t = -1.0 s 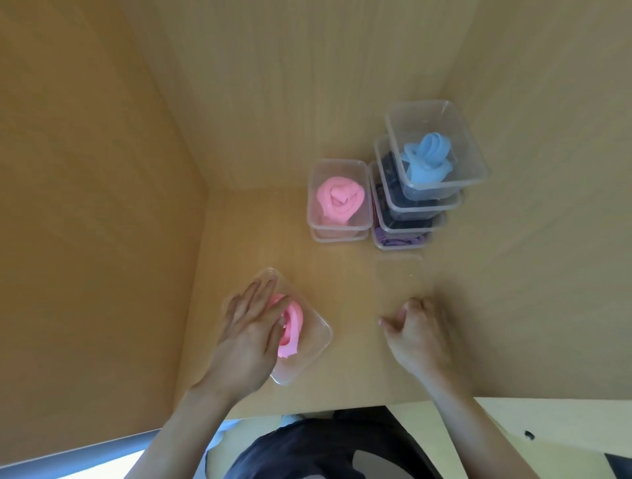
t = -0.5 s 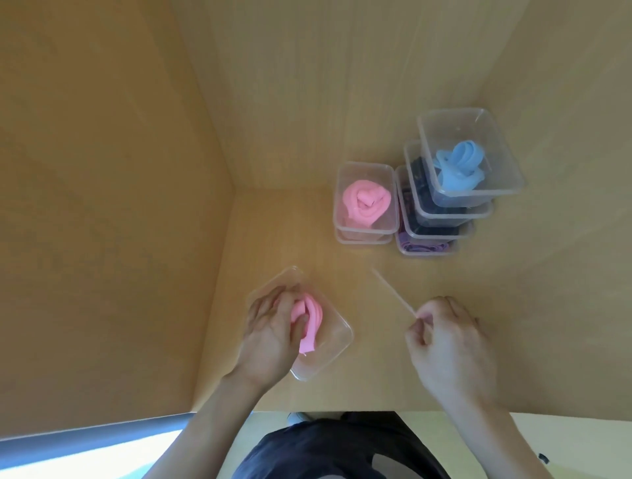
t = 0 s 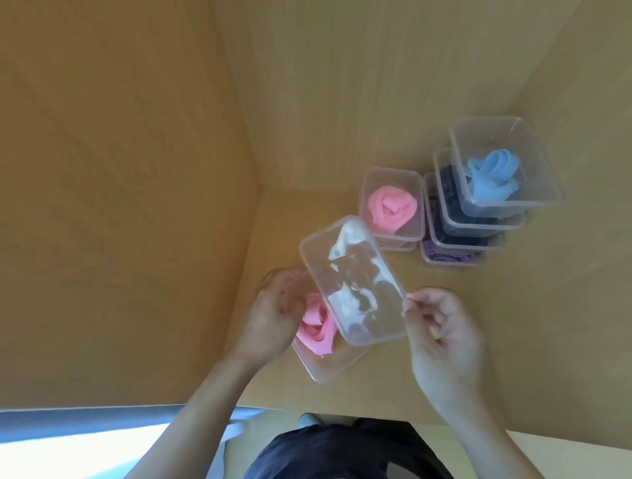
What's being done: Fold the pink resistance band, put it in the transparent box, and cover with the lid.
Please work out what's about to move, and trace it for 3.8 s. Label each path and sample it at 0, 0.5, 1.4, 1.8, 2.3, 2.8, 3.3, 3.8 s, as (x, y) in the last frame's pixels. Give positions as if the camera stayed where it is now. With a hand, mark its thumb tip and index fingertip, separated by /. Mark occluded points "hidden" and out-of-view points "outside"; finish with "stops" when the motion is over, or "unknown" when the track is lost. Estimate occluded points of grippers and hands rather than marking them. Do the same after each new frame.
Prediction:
transparent plastic box: (322, 331) (322, 331) (315, 325) (316, 325) (315, 324) (334, 305) (399, 197) (406, 189)
transparent plastic lid: (354, 281) (312, 325) (315, 325) (316, 325) (314, 323) (332, 303) (392, 198) (401, 188)
folded pink resistance band: (316, 323) (316, 323) (316, 323) (316, 323) (315, 322) (331, 301) (393, 202) (398, 194)
left hand: (300, 300)/(308, 275) (269, 297)/(270, 289) (316, 304)/(318, 265) (321, 302)/(317, 263) (332, 384)/(291, 284) (350, 373)/(290, 277) (390, 248)/(371, 198) (392, 225)/(367, 196)
right hand: (407, 303)/(408, 301) (356, 323)/(351, 319) (355, 341)/(346, 302) (338, 326)/(342, 299) (345, 323)/(339, 308) (376, 323)/(363, 316) (425, 221)/(414, 214) (416, 240)/(420, 220)

